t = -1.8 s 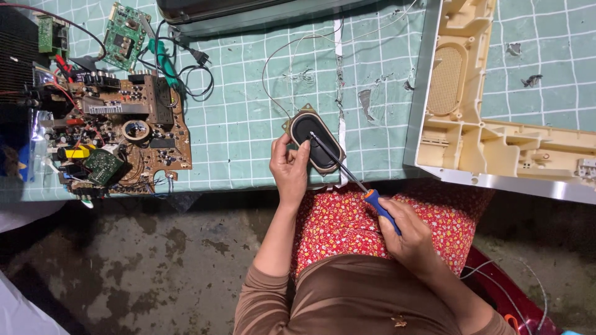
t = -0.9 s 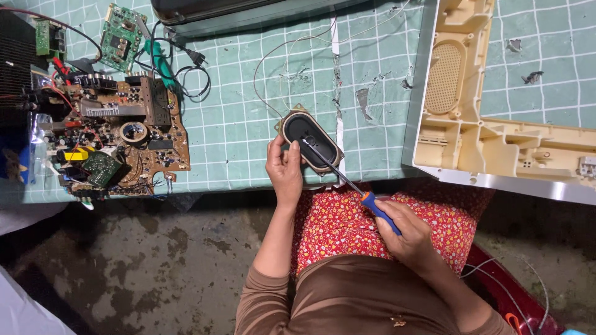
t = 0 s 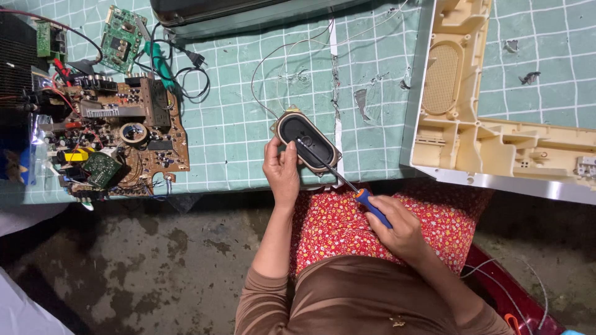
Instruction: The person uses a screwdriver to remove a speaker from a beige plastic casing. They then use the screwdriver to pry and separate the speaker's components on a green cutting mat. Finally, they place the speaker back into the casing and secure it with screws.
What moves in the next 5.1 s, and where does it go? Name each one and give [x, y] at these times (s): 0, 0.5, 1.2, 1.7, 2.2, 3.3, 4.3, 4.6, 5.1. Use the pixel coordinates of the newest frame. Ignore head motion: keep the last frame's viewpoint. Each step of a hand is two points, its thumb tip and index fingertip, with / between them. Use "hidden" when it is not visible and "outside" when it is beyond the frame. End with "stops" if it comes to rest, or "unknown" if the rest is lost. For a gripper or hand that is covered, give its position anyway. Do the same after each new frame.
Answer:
blue and orange screwdriver: [358, 192] [354, 190] [359, 193] [358, 193] [356, 193] [360, 188] [367, 195] stops
right hand: [367, 214]/[368, 199] [373, 206]/[368, 193] [371, 214]/[373, 199] [370, 216]/[370, 201] [368, 213]/[368, 200] [378, 211]/[375, 195] [385, 222]/[385, 204] stops

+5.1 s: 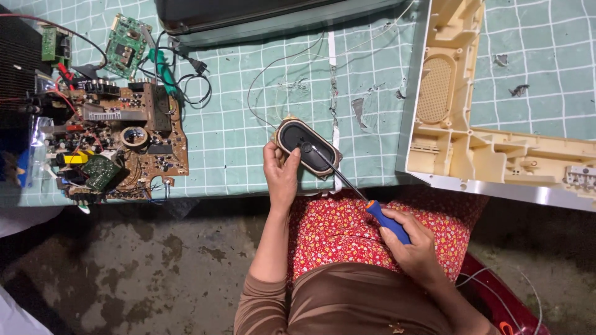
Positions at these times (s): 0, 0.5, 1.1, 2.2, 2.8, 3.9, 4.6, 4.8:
blue and orange screwdriver: [368, 202] [377, 208] [378, 209] [352, 190] [358, 197] [355, 197] [358, 193] [356, 192]
left hand: [296, 150]/[286, 140] [302, 154]/[296, 145] [303, 156]/[297, 147] [296, 149]/[286, 136] stops
right hand: [383, 230]/[385, 212] [393, 236]/[392, 219] [397, 234]/[395, 219] [366, 214]/[363, 201] [376, 219]/[372, 205] [376, 216]/[370, 203] stops

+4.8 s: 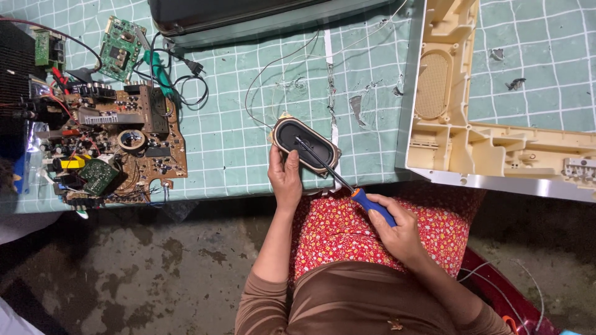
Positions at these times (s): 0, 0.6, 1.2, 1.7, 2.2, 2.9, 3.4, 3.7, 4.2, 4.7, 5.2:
right hand: [373, 212]/[369, 198] [372, 211]/[369, 199] [370, 210]/[367, 198] [375, 215]/[371, 201] [371, 209]/[367, 196] [376, 218]/[373, 204] [378, 217]/[374, 203] [373, 211]/[370, 199] [373, 213]/[369, 200] [362, 215]/[356, 202] [369, 216]/[365, 201]

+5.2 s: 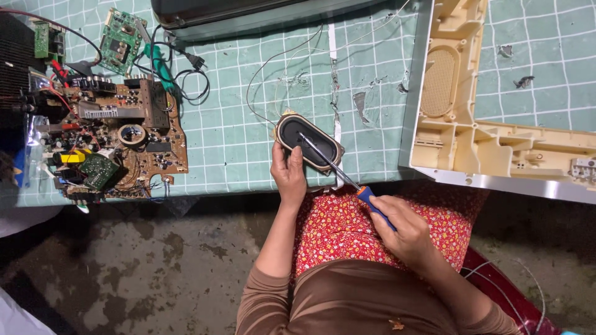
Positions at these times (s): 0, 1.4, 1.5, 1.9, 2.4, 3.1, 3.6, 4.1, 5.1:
blue and orange screwdriver: [359, 189] [357, 187] [358, 187] [360, 189] [358, 187] [358, 188] [365, 191] [364, 190] [375, 201]
right hand: [373, 214]/[369, 199] [371, 213]/[371, 196] [372, 213]/[372, 196] [375, 214]/[374, 198] [373, 209]/[369, 196] [374, 211]/[371, 196] [382, 213]/[380, 201] [379, 214]/[378, 199] [392, 227]/[388, 212]

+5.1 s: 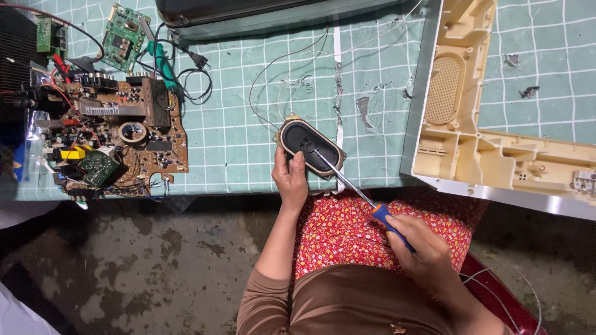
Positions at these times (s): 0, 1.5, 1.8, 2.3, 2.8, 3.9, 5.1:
left hand: [298, 154]/[283, 136] [300, 154]/[287, 137] [300, 154]/[289, 138] [300, 154]/[290, 139] [300, 155]/[288, 137] [300, 154]/[289, 137] [314, 155]/[295, 133]

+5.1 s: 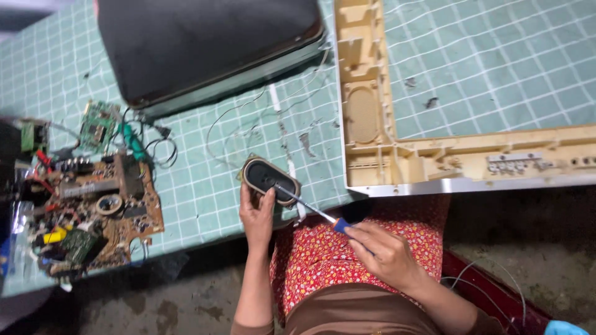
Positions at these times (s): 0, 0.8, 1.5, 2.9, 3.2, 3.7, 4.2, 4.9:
oval black speaker: [271, 181] [255, 173] [350, 98] [385, 76] [376, 81] [372, 100] [370, 115] [363, 115]
blue and orange screwdriver: [335, 221] [371, 228] [494, 21] [408, 25] [430, 9] outside outside [437, 3]
left hand: [270, 190]/[252, 174] [249, 178]/[240, 165] [340, 98]/[339, 81] [372, 76]/[368, 67] [377, 78]/[358, 69] [386, 95]/[363, 77] [378, 106]/[363, 87] [364, 123]/[356, 102]
right hand: [351, 243]/[347, 230] [395, 256]/[397, 240] [460, 85]/[467, 71] [389, 77]/[398, 60] [408, 61]/[416, 53] [430, 51]/[436, 38] [427, 54]/[432, 44] [422, 56]/[431, 49]

